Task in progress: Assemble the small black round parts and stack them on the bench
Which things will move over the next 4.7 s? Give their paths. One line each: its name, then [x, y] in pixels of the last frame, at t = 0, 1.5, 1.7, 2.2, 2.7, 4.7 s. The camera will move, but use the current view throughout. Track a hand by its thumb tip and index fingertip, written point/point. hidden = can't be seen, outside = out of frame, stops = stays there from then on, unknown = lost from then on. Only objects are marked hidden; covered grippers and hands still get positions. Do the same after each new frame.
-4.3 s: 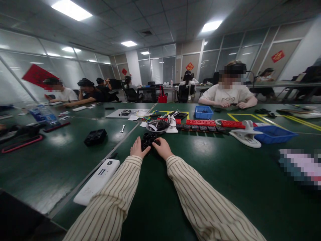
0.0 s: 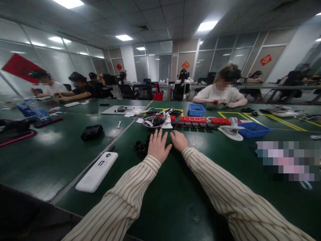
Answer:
left hand: [170, 145]/[167, 133] [165, 143]/[171, 142] [163, 142]/[170, 142] [160, 140]/[170, 144] [169, 147]/[162, 139] [173, 156]/[172, 154]
right hand: [170, 137]/[172, 134] [170, 144]/[166, 139] [168, 149]/[166, 139] [168, 148]/[165, 141] [170, 152]/[166, 139] unknown

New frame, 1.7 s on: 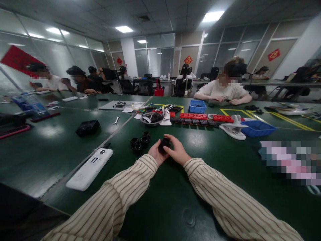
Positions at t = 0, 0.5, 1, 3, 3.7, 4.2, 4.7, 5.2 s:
black round part: [164, 146] [165, 145] [164, 145] hidden hidden hidden hidden [203, 181]
black round ring part: hidden hidden hidden hidden [174, 133] [184, 141] [197, 152] [211, 181]
left hand: [160, 139]/[168, 139] [157, 136]/[167, 142] [167, 144]/[160, 135] [171, 154]/[170, 151] [172, 150]/[173, 146] [166, 143]/[159, 137] [194, 160]/[193, 148] [206, 192]/[204, 177]

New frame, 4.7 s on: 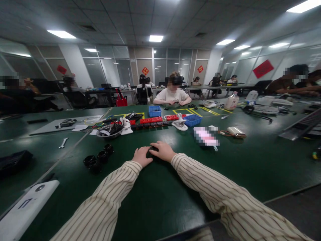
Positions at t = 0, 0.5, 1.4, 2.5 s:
black round ring part: [152, 149] [159, 167] [155, 171] [158, 171]
left hand: [152, 157]/[151, 147] [161, 177]/[159, 167] [162, 185]/[159, 172] [162, 186]/[161, 170]
right hand: [151, 151]/[151, 146] [156, 173]/[152, 161] [161, 180]/[153, 183] [154, 176]/[155, 167]

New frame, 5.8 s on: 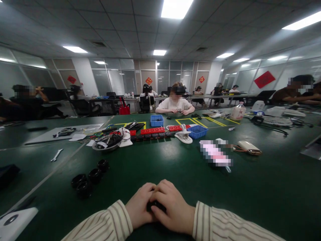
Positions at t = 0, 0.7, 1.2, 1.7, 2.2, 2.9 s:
right hand: [154, 209]/[151, 205] [152, 209]/[156, 193] [159, 219]/[151, 218] [156, 209]/[153, 203] [159, 206]/[156, 199] [159, 218]/[151, 217]

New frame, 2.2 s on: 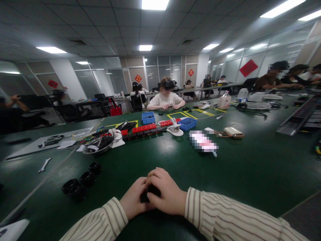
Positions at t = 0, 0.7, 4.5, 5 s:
black round part: [149, 194] [144, 199] hidden [148, 198]
right hand: [150, 196]/[147, 190] [150, 206]/[142, 206] [116, 197]/[110, 190] [149, 202]/[143, 193]

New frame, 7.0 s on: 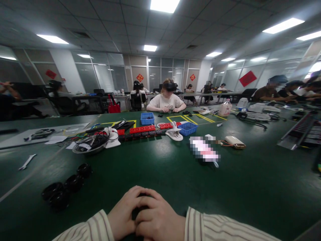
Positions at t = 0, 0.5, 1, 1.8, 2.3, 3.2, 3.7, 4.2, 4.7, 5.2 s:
black round part: [137, 214] [143, 211] [136, 212] [136, 214] [144, 208] [146, 207] [140, 215] [146, 208] [140, 215] [146, 209]
right hand: [137, 240]/[137, 234] [140, 221]/[143, 202] [140, 237]/[135, 236] [144, 227]/[137, 227] [141, 211]/[146, 198] [140, 222]/[141, 197] [148, 226]/[140, 223] [138, 223]/[143, 198] [148, 224]/[138, 220] [141, 218]/[143, 199]

